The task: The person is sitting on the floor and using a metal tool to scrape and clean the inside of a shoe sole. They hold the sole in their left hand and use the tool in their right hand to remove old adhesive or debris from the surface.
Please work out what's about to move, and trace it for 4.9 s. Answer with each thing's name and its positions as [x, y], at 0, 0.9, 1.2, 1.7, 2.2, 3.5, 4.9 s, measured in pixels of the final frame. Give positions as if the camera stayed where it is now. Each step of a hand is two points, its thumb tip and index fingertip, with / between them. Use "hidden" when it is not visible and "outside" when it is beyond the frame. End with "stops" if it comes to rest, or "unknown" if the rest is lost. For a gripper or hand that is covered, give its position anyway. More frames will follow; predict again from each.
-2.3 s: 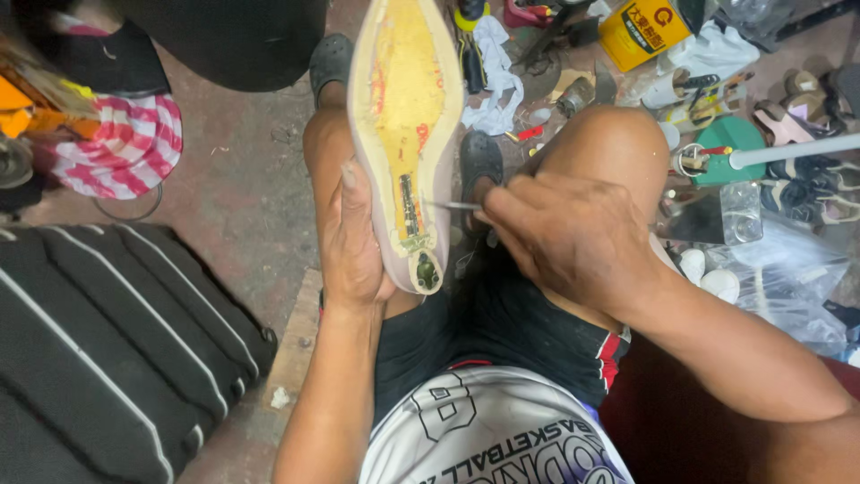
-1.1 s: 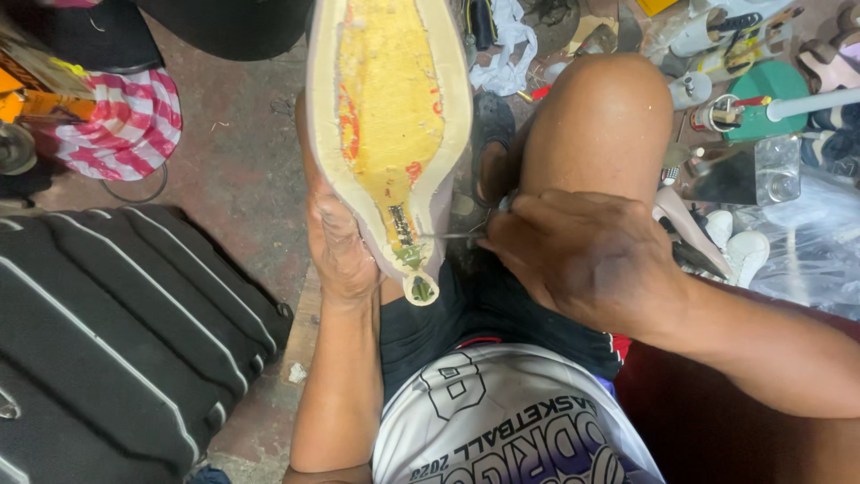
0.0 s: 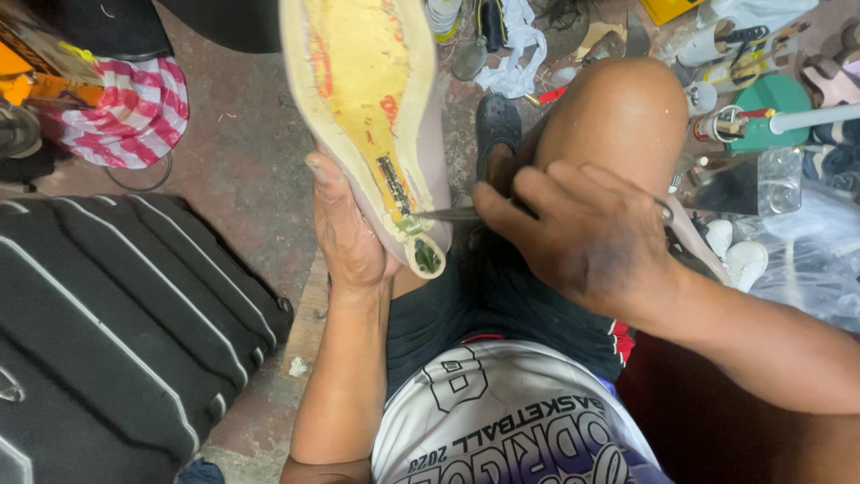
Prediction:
pale pink high-heeled shoe with stripped sole: [376, 128] [350, 209] [334, 243] [448, 313] [450, 301] [474, 300] [475, 306]
metal scraping knife: [460, 215] [541, 130] [536, 128] [555, 120] [522, 187] stops
left hand: [305, 166]/[354, 106] [329, 199]/[361, 157] [370, 201]/[438, 142] [491, 214]/[483, 146] [487, 204]/[480, 144] stops
right hand: [521, 222]/[477, 190] [498, 195]/[499, 160] [492, 194]/[490, 156] [536, 170]/[532, 128] [558, 214]/[545, 171] [559, 223]/[554, 180] [548, 222]/[549, 189]

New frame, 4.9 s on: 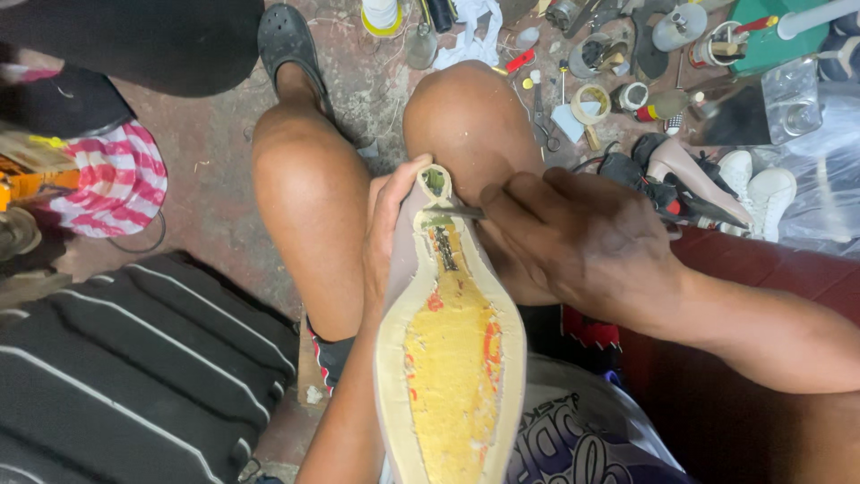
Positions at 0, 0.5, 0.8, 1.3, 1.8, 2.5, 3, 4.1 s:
pale pink high-heeled shoe with stripped sole: [447, 329] [471, 333] [470, 333] [468, 334] [476, 337] [486, 340] [467, 332] [449, 331]
metal scraping knife: [468, 211] [469, 234] [468, 237] [462, 226] [474, 244] [475, 253] [483, 257] [466, 266]
left hand: [439, 215]/[422, 163] [453, 239]/[428, 178] [460, 243]/[430, 181] [459, 246]/[432, 182] [464, 244]/[437, 183] [466, 260]/[440, 198] [455, 269]/[410, 188] [386, 249]/[387, 211]
right hand: [505, 235]/[497, 204] [502, 239]/[523, 232] [512, 243]/[534, 235] [496, 232]/[494, 205] [513, 248]/[528, 233] [515, 264]/[524, 244] [510, 265]/[527, 252] [486, 277]/[505, 265]

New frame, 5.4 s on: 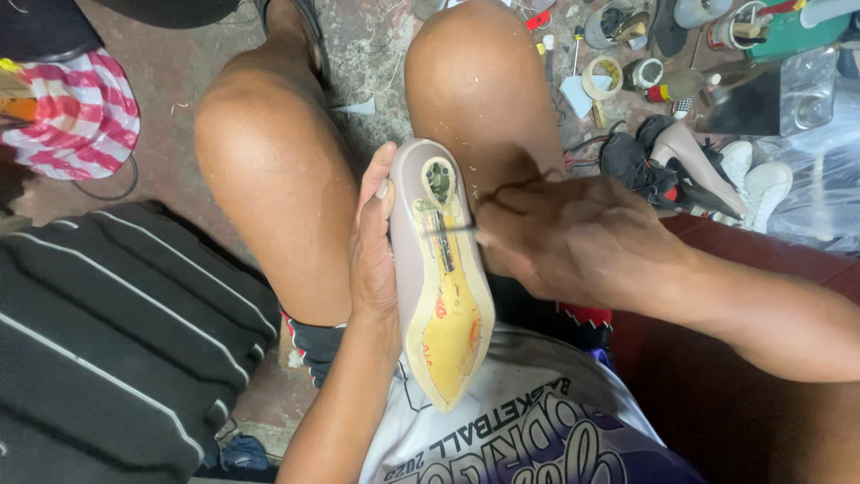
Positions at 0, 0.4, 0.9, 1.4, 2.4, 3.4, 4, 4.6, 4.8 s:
metal scraping knife: [464, 229] [465, 230] [487, 204] [487, 231] [494, 271] [491, 289] [466, 236] [468, 284] [469, 262]
left hand: [384, 183]/[397, 144] [383, 182]/[399, 143] [383, 181]/[401, 145] [383, 184]/[395, 147] [377, 188]/[388, 144] [394, 205]/[374, 151] [402, 213]/[381, 156] stops
right hand: [492, 239]/[511, 229] [493, 239]/[511, 228] [530, 206]/[541, 186] [527, 238]/[550, 244] [528, 275]/[537, 270] [540, 294]/[523, 279] [509, 248]/[528, 219] [515, 298]/[509, 283] [518, 275]/[515, 267]

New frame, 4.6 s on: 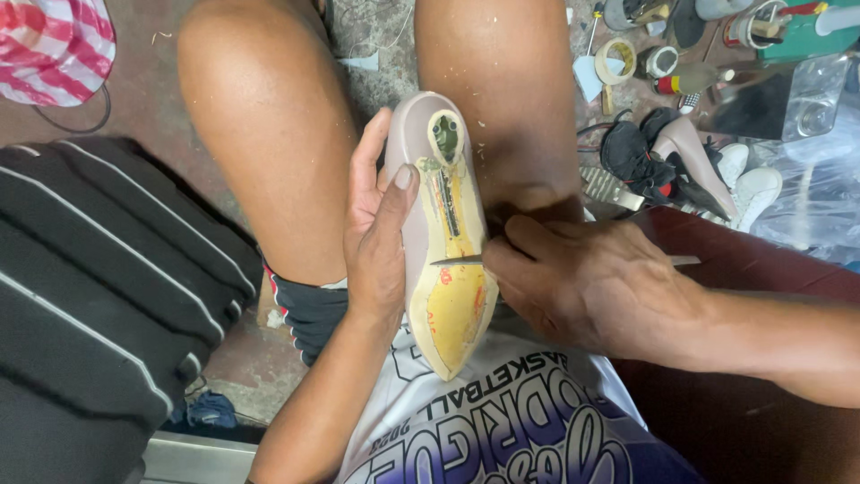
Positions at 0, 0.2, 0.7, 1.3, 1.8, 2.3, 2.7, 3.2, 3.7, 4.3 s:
metal scraping knife: [469, 259] [471, 238] [464, 260] [465, 238] [464, 203] [458, 170] [457, 175] [463, 203] [461, 176] [470, 217]
left hand: [408, 177]/[383, 117] [408, 177]/[383, 117] [405, 176]/[378, 118] [395, 178]/[375, 121] [399, 176]/[378, 118] [383, 170]/[383, 117] stops
right hand: [517, 277]/[512, 261] [520, 253]/[518, 246] [513, 275]/[509, 258] [504, 249]/[499, 238] [527, 217]/[496, 199] [510, 196]/[492, 177] [545, 165]/[503, 145] [517, 220]/[511, 204] [510, 196]/[505, 179] [515, 236]/[521, 216]

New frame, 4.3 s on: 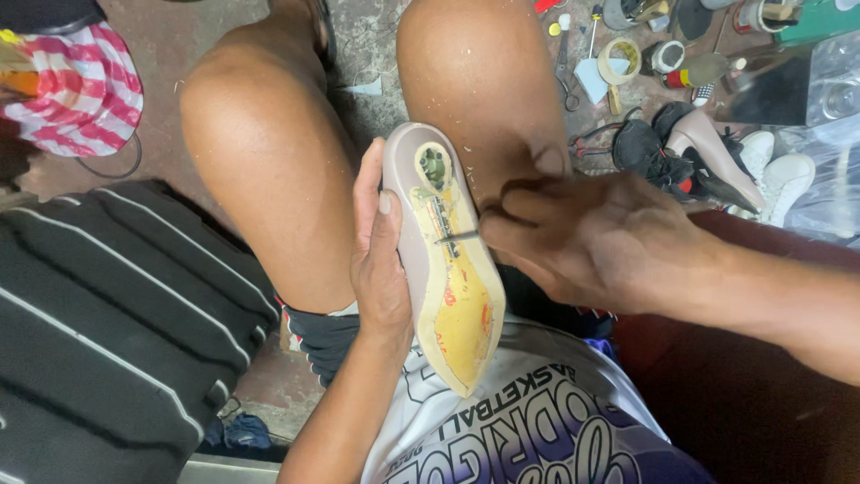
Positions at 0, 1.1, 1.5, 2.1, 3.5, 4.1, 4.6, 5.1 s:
pale pink high-heeled shoe with stripped sole: [446, 258] [447, 257] [448, 261] [445, 257] [434, 272] [427, 274] [417, 275] [411, 272]
metal scraping knife: [465, 237] [458, 225] [459, 228] [462, 241] [461, 181] [457, 158] [454, 178] [436, 155]
left hand: [385, 195]/[379, 142] [386, 198]/[378, 144] [388, 201]/[379, 147] [383, 199]/[378, 144] [367, 188]/[383, 138] [367, 182]/[388, 135] [361, 182]/[384, 135] [360, 175]/[392, 130]
right hand: [511, 252]/[515, 232] [495, 238]/[500, 216] [491, 242]/[502, 220] [505, 247]/[511, 238] [539, 204]/[491, 164] [515, 162]/[517, 158] [502, 179]/[503, 168] [497, 160]/[475, 140]

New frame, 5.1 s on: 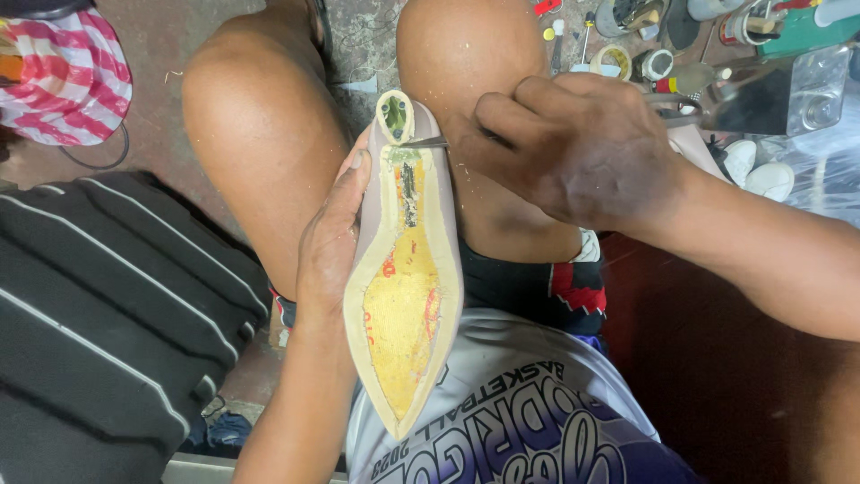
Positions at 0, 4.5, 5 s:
metal scraping knife: [434, 142] [426, 120] [421, 127]
right hand: [494, 149]/[474, 128] [480, 136]/[443, 102] [470, 140]/[446, 103]

